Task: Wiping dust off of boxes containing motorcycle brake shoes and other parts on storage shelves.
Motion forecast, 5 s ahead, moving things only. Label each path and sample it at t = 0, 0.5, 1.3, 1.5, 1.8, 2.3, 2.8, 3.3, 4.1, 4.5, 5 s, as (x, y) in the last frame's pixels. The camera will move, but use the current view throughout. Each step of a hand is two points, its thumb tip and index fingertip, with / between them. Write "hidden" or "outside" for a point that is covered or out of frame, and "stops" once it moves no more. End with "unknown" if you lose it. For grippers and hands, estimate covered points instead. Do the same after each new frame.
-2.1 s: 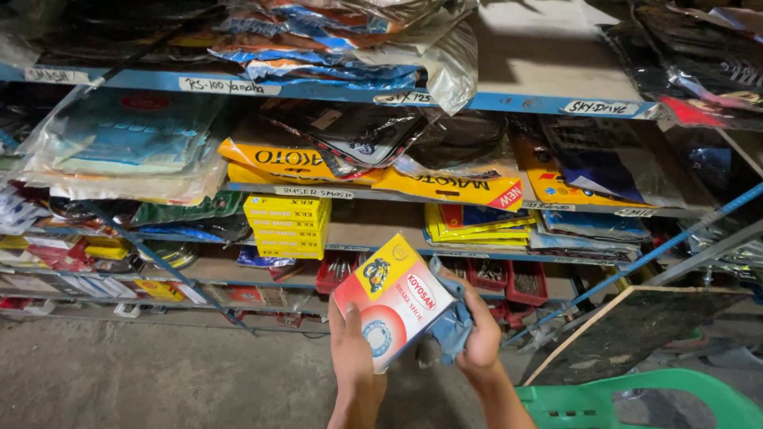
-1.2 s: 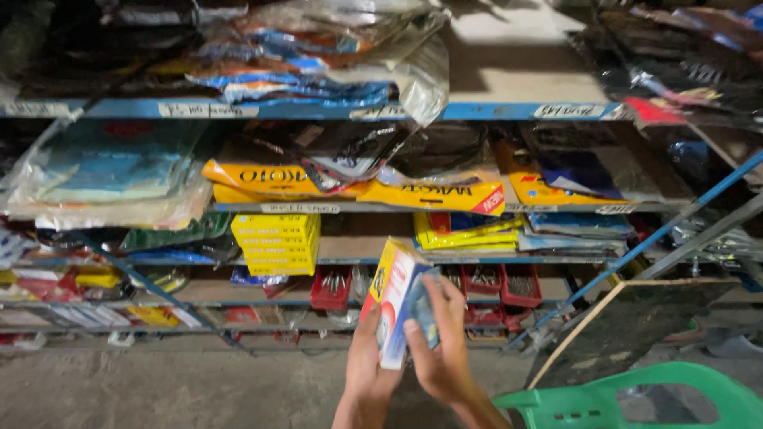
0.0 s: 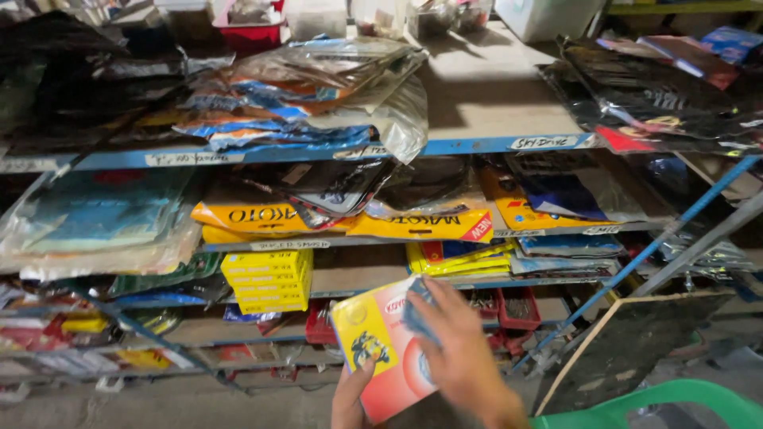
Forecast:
red, white and yellow Koyosan brake shoe box: (389, 347) (381, 345) (390, 325) (387, 329) (377, 339) (384, 337) (385, 338) (387, 338) (389, 329) (399, 314) (399, 317)
blue cleaning rag: (420, 310) (418, 314) (386, 361) (373, 379) (435, 331) (403, 367) (374, 388) (372, 388) (424, 352) (452, 326) (453, 329)
left hand: (368, 366)/(373, 339) (348, 355)/(371, 337) (338, 332)/(359, 317) (339, 335)/(360, 325) (329, 331)/(347, 315) (340, 337)/(359, 323) (341, 341)/(359, 332) (342, 344)/(358, 334) (346, 331)/(357, 316) (371, 331)/(352, 291) (390, 347)/(352, 298)
right hand: (420, 338)/(410, 295) (415, 333)/(405, 296) (372, 383)/(365, 346) (357, 406)/(352, 368) (420, 353)/(420, 313) (391, 387)/(384, 349) (367, 412)/(357, 372) (373, 412)/(359, 371) (425, 347)/(421, 310) (462, 308)/(446, 283) (467, 311)/(444, 293)

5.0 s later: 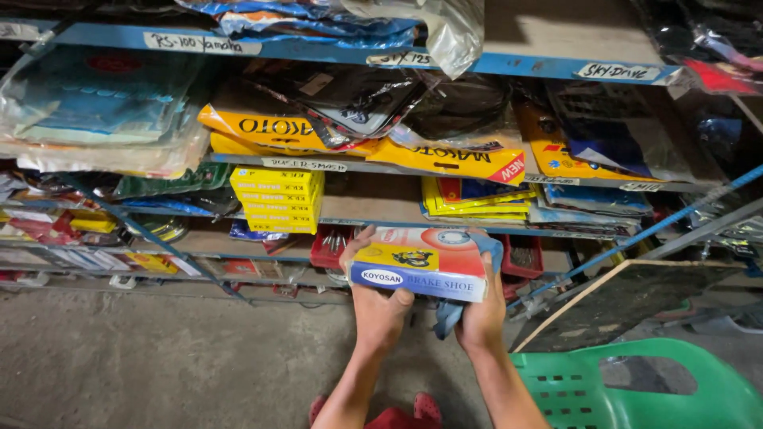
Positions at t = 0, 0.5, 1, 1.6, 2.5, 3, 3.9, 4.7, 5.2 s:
red, white and yellow Koyosan brake shoe box: (418, 262) (434, 281) (413, 274) (459, 282) (674, 407) (633, 379) (712, 425) (545, 300) (451, 284)
blue cleaning rag: (472, 279) (478, 287) (515, 286) (493, 276) outside (714, 417) outside (613, 318) (491, 291)
left hand: (413, 294)/(370, 238) (419, 306)/(399, 265) (411, 289)/(390, 267) (450, 301)/(433, 282) (648, 415)/(640, 380) (616, 392)/(601, 361) (671, 422)/(661, 395) (533, 323)/(512, 300) (443, 306)/(419, 295)
right hand: (491, 262)/(466, 241) (496, 261)/(469, 244) (528, 270)/(535, 241) (481, 293)/(485, 259) outside (685, 406)/(710, 383) outside (591, 323)/(606, 301) (480, 300)/(485, 276)

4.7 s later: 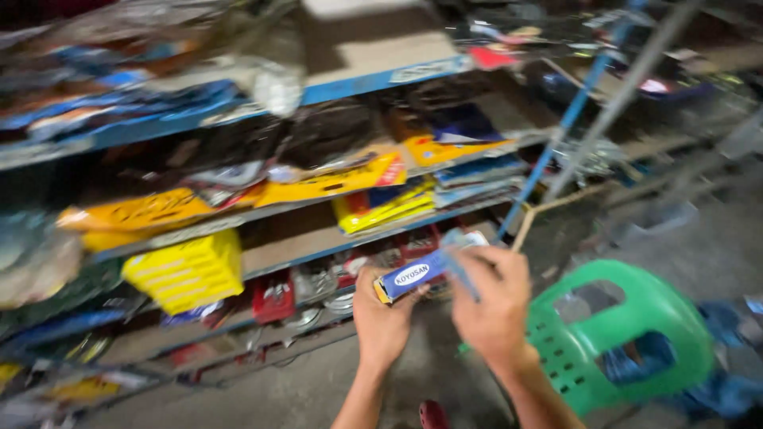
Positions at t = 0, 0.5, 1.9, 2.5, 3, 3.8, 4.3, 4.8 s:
red, white and yellow Koyosan brake shoe box: (427, 268) (346, 285) (308, 297) (331, 305) (317, 299) (336, 313) (337, 316) (350, 307)
blue cleaning rag: (459, 262) (358, 278) (359, 289) (347, 267) (340, 292) (330, 253) (339, 263) (365, 241)
left hand: (425, 292)/(400, 278) (346, 308)/(320, 307) (289, 315)/(307, 297) (286, 324)/(321, 313) (282, 315)/(313, 311) (305, 314)/(337, 312) (309, 312)/(339, 313) (315, 307)/(345, 310)
right hand: (448, 273)/(447, 250) (355, 289)/(345, 267) (343, 296)/(336, 275) (343, 283)/(327, 269) (332, 297)/(309, 280) (335, 274)/(314, 259) (338, 287)/(323, 267) (368, 254)/(353, 239)

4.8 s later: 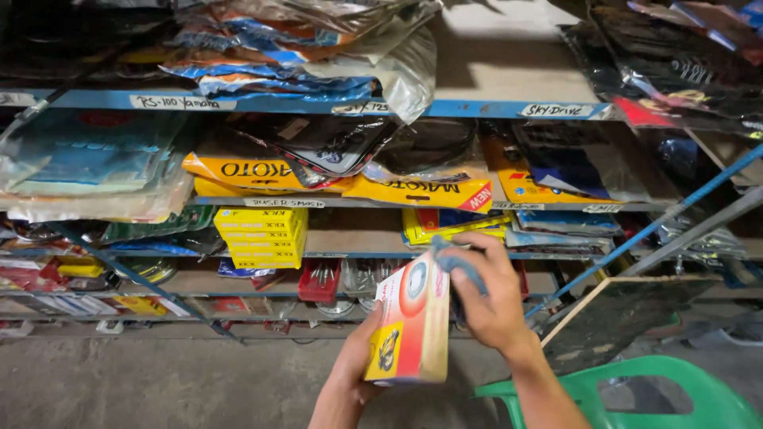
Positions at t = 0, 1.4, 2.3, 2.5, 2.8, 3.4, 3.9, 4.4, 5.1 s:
red, white and yellow Koyosan brake shoe box: (410, 317) (377, 283) (396, 277) (385, 304) (378, 293) (385, 295) (384, 296) (387, 300) (390, 303)
blue cleaning rag: (458, 263) (407, 300) (452, 322) (447, 320) (441, 300) (400, 343) (407, 356) (418, 339) (401, 367)
left hand: (378, 306)/(404, 318) (349, 289)/(364, 283) (337, 289)/(330, 260) (346, 285)/(334, 250) (338, 284)/(350, 279) (347, 293)/(366, 288) (345, 294)/(362, 284) (347, 299)/(365, 291) (351, 302)/(371, 293)
right hand: (459, 278)/(445, 258) (384, 325)/(388, 282) (452, 318)/(449, 294) (451, 313)/(436, 289) (427, 318)/(426, 282) (387, 358)/(384, 326) (389, 352)/(393, 335) (407, 348)/(398, 329) (390, 367)/(381, 354)

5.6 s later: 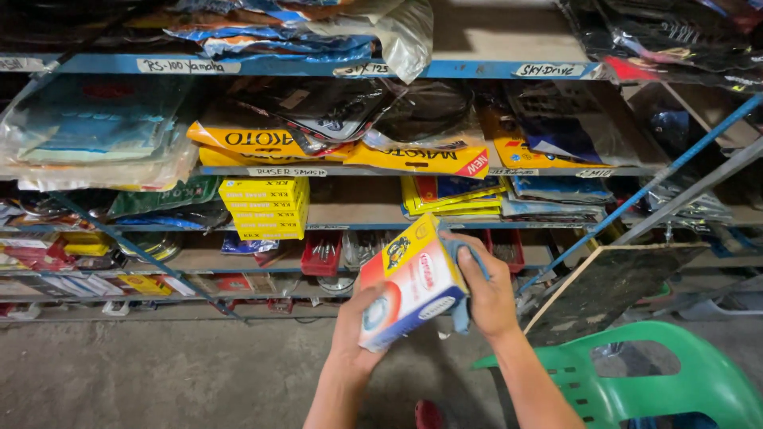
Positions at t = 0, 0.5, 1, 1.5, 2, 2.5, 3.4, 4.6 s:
red, white and yellow Koyosan brake shoe box: (410, 284) (402, 260) (387, 261) (381, 269) (376, 273) (379, 275) (367, 283) (364, 294)
blue cleaning rag: (460, 284) (409, 317) (422, 304) (396, 320) (406, 302) (427, 278) (408, 289) (443, 310)
left hand: (380, 296)/(385, 272) (379, 273)/(390, 267) (373, 288)/(332, 268) (360, 297)/(320, 274) (342, 294)/(312, 274) (348, 291)/(314, 273) (340, 298)/(305, 279) (336, 303)/(304, 284)
right hand: (465, 254)/(444, 243) (397, 329)/(394, 300) (415, 322)/(411, 290) (400, 336)/(387, 307) (406, 319)/(390, 295) (424, 296)/(416, 269) (409, 311)/(401, 274) (449, 286)/(444, 276)

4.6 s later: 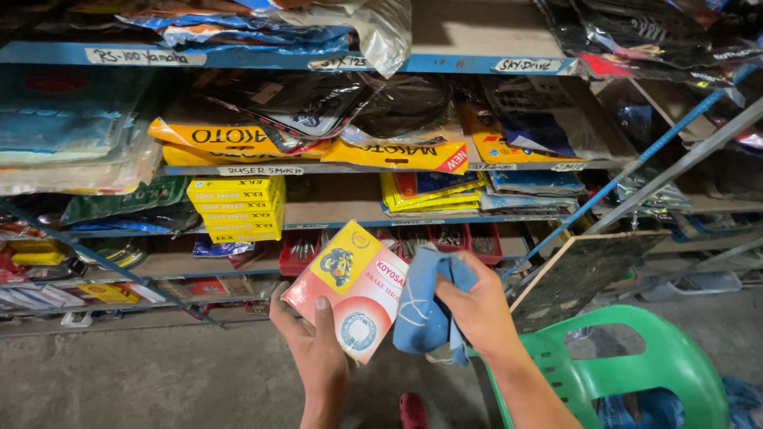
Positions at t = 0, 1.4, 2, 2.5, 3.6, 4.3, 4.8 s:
red, white and yellow Koyosan brake shoe box: (349, 291) (364, 298) (372, 303) (372, 309) (384, 306) (374, 294) (377, 304)
blue cleaning rag: (430, 303) (386, 292) (391, 302) (393, 292) (403, 298) (387, 295) (417, 287)
left hand: (320, 301)/(285, 283) (369, 317)/(315, 280) (371, 323)/(322, 280) (355, 314)/(320, 280) (382, 314)/(336, 277) (380, 314)/(319, 282) (375, 317)/(322, 283)
right hand: (437, 279)/(431, 268) (405, 294)/(401, 254) (406, 293)/(403, 263) (429, 278)/(416, 270) (403, 295)/(423, 240) (396, 325)/(383, 286) (424, 302)/(406, 275)

